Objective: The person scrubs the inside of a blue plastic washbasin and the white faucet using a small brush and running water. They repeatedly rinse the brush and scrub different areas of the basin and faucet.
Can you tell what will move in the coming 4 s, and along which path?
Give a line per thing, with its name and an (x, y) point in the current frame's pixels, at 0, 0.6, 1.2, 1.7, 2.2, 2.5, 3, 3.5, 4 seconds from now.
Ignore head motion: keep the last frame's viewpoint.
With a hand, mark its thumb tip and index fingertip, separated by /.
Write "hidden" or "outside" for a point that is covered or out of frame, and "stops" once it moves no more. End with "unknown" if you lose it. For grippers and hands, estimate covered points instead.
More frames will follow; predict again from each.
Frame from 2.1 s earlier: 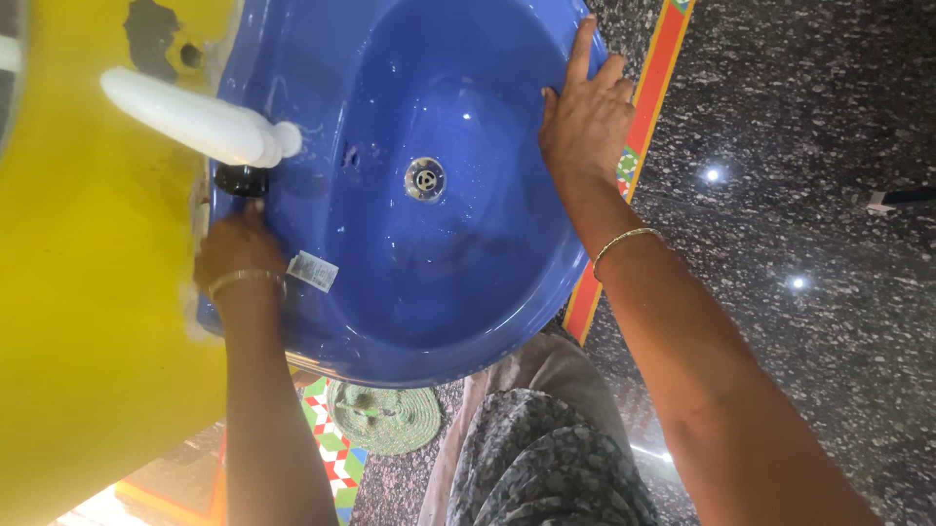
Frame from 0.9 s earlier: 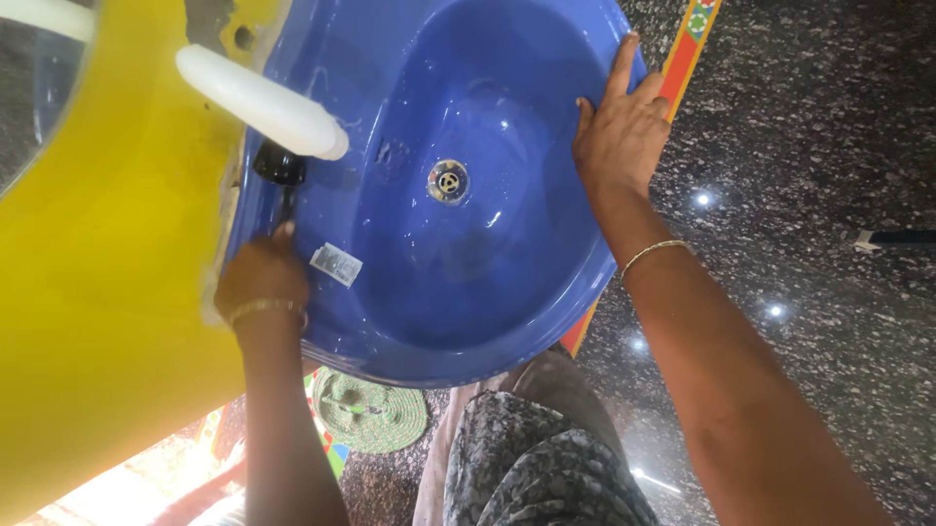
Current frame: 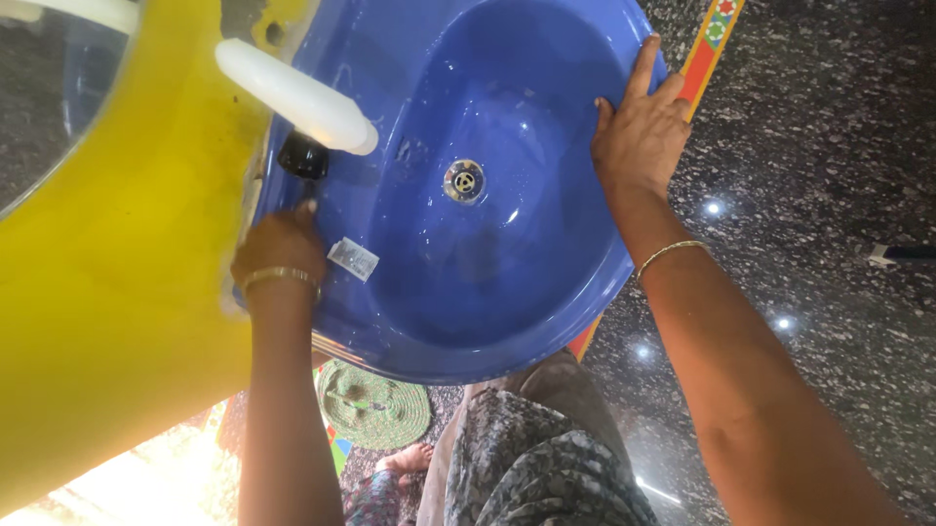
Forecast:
small black brush with orange head: (307, 202) (305, 229) (302, 228) (269, 253) hidden hidden hidden (457, 210) (457, 210)
black faucet knob: (304, 155) (304, 155) (304, 155) (304, 155) (304, 155) (305, 118) (325, 122) (303, 152) hidden
left hand: (305, 203)/(297, 237) (307, 229)/(297, 261) (304, 236)/(295, 265) (297, 279)/(283, 267) (338, 180)/(266, 136) (353, 118)/(315, 108) (357, 130)/(324, 112) (357, 135)/(368, 101) (282, 34)/(266, 16)
right hand: (603, 104)/(665, 34) (601, 101)/(665, 32) (605, 98)/(670, 27) (613, 94)/(677, 22) (617, 96)/(684, 28) (615, 91)/(642, 39) (405, 122)/(386, 125) (368, 75)/(320, 111) (328, 37)/(274, 51)

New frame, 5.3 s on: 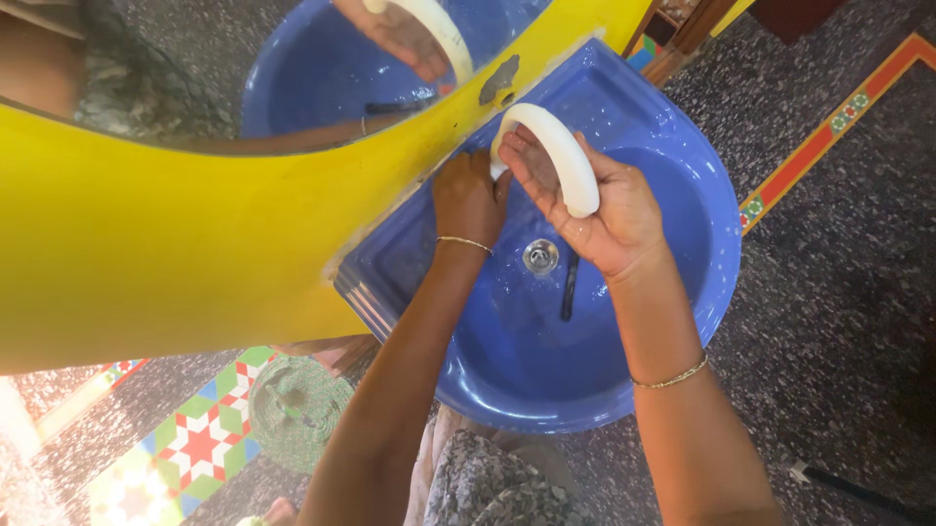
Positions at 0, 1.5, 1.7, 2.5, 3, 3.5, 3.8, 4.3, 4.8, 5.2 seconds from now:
left hand: (510, 174)/(491, 158) (504, 176)/(495, 150) (499, 189)/(483, 154) (498, 211)/(471, 160) (500, 187)/(474, 148) (514, 225)/(463, 160) (513, 215)/(458, 165) (498, 200)/(463, 165) stops
right hand: (581, 135)/(530, 125) (569, 174)/(529, 159) (565, 175)/(529, 157) (537, 167)/(533, 154) (555, 134)/(584, 95) (574, 125)/(589, 80) (585, 134)/(591, 88) (589, 123)/(616, 83) (593, 125)/(613, 86) (593, 140)/(612, 98)

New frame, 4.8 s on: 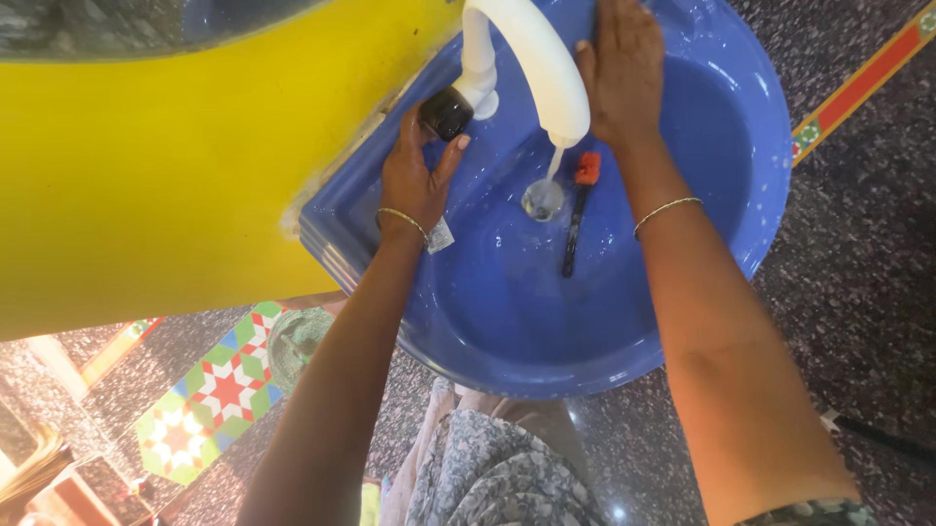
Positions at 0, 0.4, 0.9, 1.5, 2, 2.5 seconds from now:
right hand: (580, 44)/outside (581, 65)/(603, 7) (705, 130)/(767, 82) (682, 266)/(750, 240) (709, 184)/(777, 138) (690, 229)/(756, 188)

